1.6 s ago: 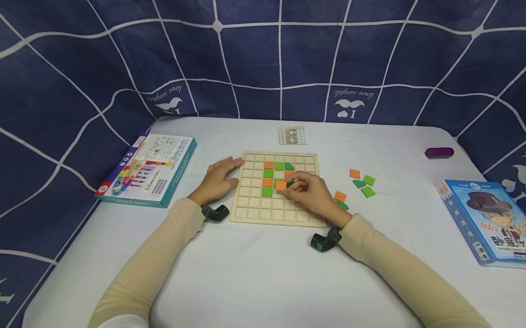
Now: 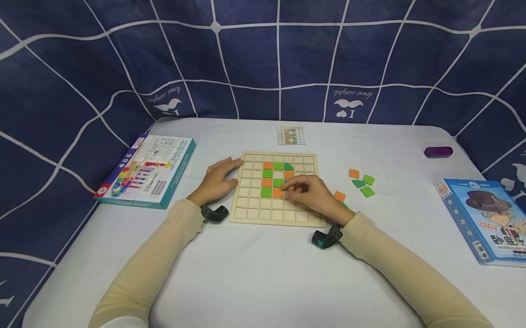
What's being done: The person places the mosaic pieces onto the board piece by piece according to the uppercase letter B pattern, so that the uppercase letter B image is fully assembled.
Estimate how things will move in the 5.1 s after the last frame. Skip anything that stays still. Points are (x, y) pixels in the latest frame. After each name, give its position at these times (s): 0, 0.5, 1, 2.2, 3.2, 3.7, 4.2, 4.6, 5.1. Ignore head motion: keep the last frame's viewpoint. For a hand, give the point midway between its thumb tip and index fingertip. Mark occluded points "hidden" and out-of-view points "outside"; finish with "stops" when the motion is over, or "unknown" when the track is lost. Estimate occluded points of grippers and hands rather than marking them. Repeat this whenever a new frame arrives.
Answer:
dark green quarter-circle tile: (344, 205) (344, 205) (344, 205) (344, 205) (337, 208) (337, 207) (328, 196) (314, 192) (296, 191)
right hand: (282, 193) (301, 191) (327, 195) (343, 207) (336, 211) (336, 211) (326, 201) (312, 192) (295, 190)

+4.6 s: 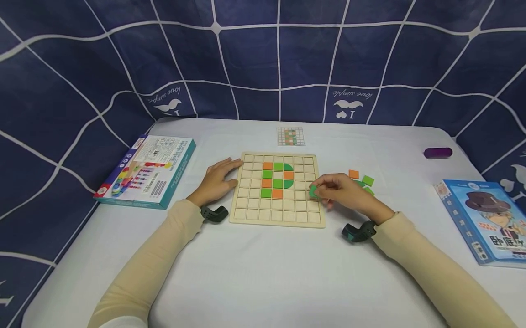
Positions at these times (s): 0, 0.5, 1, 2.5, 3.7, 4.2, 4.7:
dark green quarter-circle tile: (313, 192) (296, 192) (289, 194) stops
right hand: (312, 193) (295, 190) (287, 193) (290, 186) (332, 185) (335, 192) (337, 196)

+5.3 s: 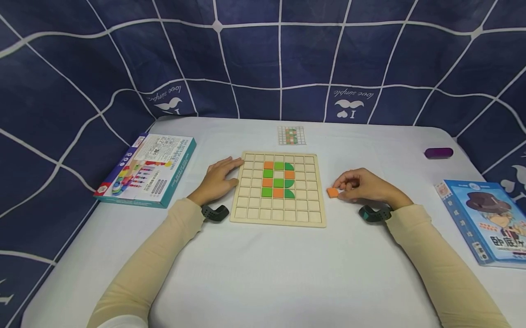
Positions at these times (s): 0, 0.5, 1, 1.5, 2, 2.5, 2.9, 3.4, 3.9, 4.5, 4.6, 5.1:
orange square tile: (333, 192) (322, 185) (304, 187) (280, 196) (267, 200) stops
right hand: (337, 195) (327, 188) (308, 190) (283, 200) (268, 205) (267, 207) (267, 206) (269, 200) (301, 189) (356, 183) (363, 183) (377, 186)

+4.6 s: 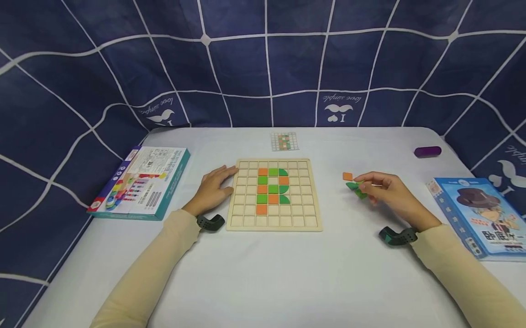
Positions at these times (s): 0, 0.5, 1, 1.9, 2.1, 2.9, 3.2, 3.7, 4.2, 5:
light green square tile: (362, 194) (362, 194) (362, 194) (357, 194) (351, 193) (320, 196) (305, 196) (281, 202) (265, 204) (261, 220)
right hand: (356, 185) (370, 187) (368, 195) (362, 197) (356, 196) (325, 199) (310, 200) (285, 205) (267, 209) (263, 225)

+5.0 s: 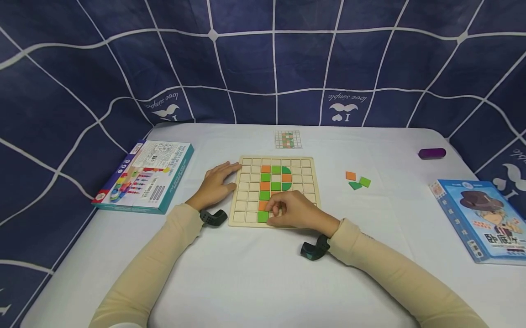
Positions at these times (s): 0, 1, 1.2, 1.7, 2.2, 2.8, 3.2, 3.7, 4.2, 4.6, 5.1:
orange square tile: (350, 176) (350, 176) (350, 176) (350, 176) (350, 176) (350, 176) (350, 176) (350, 176) (351, 175) (351, 171) (343, 161)
right hand: (265, 222) (267, 210) (272, 201) (300, 171) (339, 152) (368, 155) (360, 164) (355, 175) (356, 177) (355, 173) (347, 163)

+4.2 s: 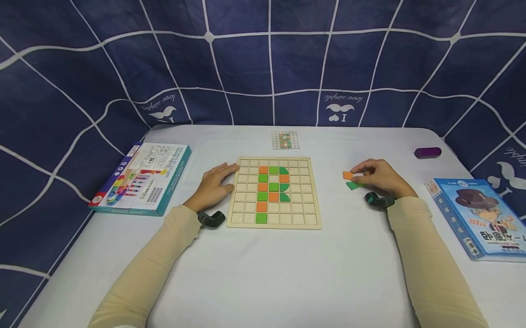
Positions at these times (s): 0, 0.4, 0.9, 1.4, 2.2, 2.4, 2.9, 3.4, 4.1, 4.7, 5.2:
orange square tile: (348, 175) (348, 171) (340, 161) (318, 165) (287, 188) (283, 192) (276, 209) (274, 217) stops
right hand: (353, 177) (352, 172) (344, 163) (321, 167) (290, 190) (286, 194) (279, 210) (276, 221) (276, 220) (287, 204) (318, 183)

